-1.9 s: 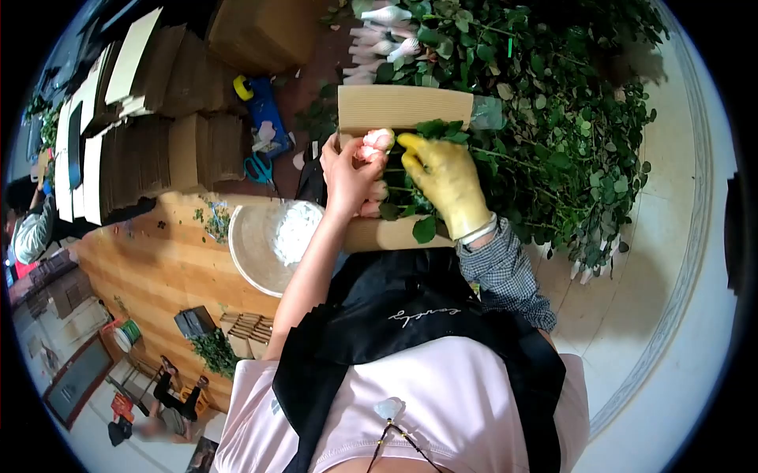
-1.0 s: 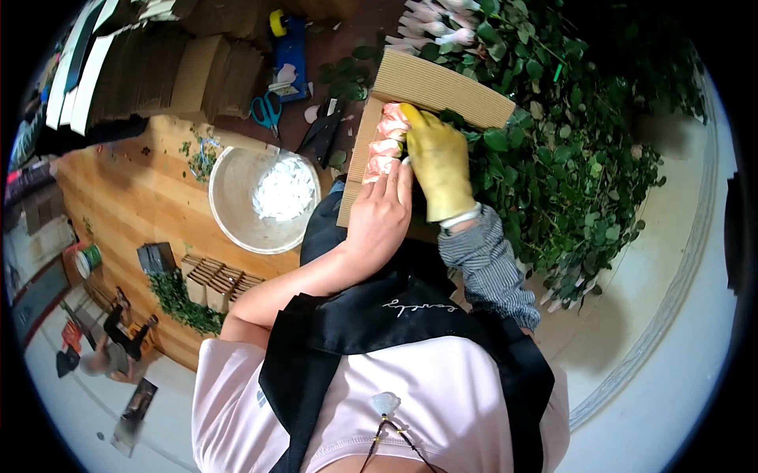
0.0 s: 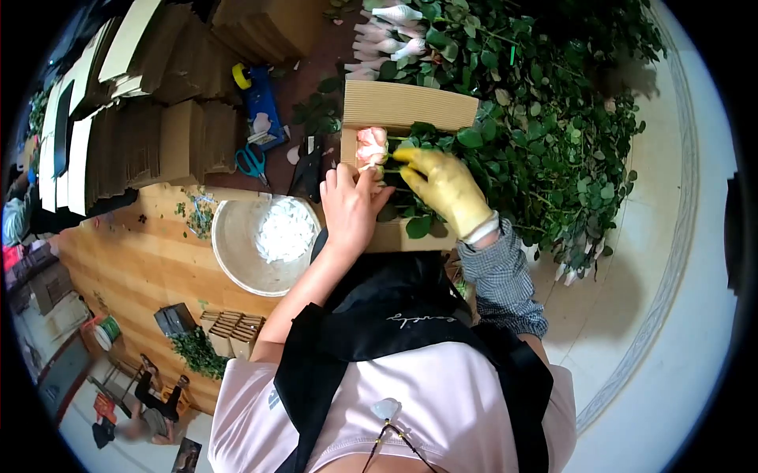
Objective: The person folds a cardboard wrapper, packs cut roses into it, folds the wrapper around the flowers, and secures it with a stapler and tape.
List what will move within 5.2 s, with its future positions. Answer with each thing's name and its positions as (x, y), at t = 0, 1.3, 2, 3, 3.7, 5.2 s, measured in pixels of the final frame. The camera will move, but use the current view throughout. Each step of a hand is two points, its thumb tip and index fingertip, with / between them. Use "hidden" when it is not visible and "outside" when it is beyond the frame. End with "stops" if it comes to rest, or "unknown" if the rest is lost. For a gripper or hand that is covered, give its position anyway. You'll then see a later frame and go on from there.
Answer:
corrugated cardboard wrapper: (405, 166) (405, 166) (405, 166) (413, 148) (407, 173) (389, 163)
bunch of pink roses: (400, 173) (415, 160) (415, 160) (415, 160) hidden hidden
small cardboard divider sheet: hidden (162, 132) (389, 168) (381, 164) (382, 148) hidden
left hand: (387, 190)/(373, 175) (165, 158)/(157, 149) (391, 208)/(397, 149) (389, 201)/(387, 153) (378, 204)/(384, 168) (306, 208)/(289, 161)
right hand: (401, 174)/(399, 155) (382, 197)/(390, 172) (393, 172)/(404, 164) (406, 222)/(415, 220) (417, 137)/(417, 118) (393, 194)/(374, 169)

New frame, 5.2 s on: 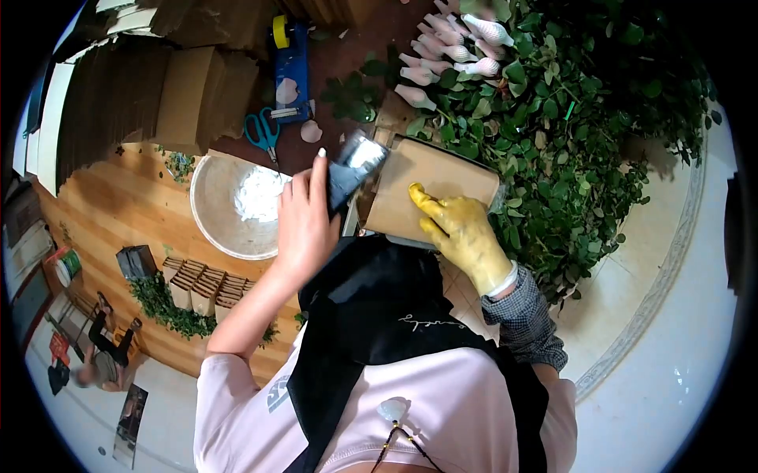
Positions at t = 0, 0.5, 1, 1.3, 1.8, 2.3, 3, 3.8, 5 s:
corrugated cardboard wrapper: (431, 192) (425, 196) (412, 196) (414, 189) (429, 187) (463, 208) (439, 197) (430, 190) (430, 190)
black stapler: (351, 173) (352, 215) (337, 227) (336, 218) (350, 143) (354, 167) (466, 229) (371, 235) (316, 160)
left hand: (327, 212)/(322, 158) (339, 240)/(334, 205) (306, 230)/(332, 211) (299, 213)/(308, 198) (353, 137)/(357, 154) (389, 229)/(366, 171) (438, 222)/(448, 208) (384, 273)/(362, 229) (268, 212)/(264, 199)
right hand: (425, 223)/(414, 193) (425, 220)/(413, 190) (424, 220)/(412, 190) (426, 218)/(412, 189) (426, 213)/(415, 188) (420, 273)/(423, 226) (470, 269)/(468, 255) (387, 296)/(396, 265) (427, 234)/(448, 253)

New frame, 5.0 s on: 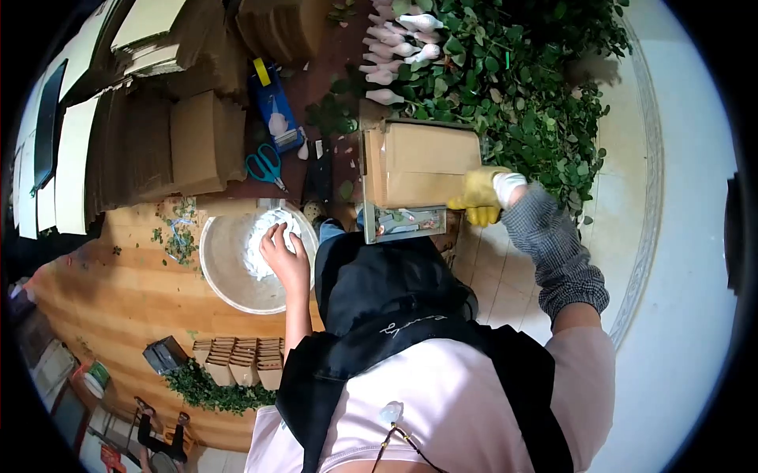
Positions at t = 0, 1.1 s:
left hand: (292, 236)/(284, 225) (413, 132)/(419, 140)
right hand: (440, 194)/(464, 205) (461, 227)/(452, 233)

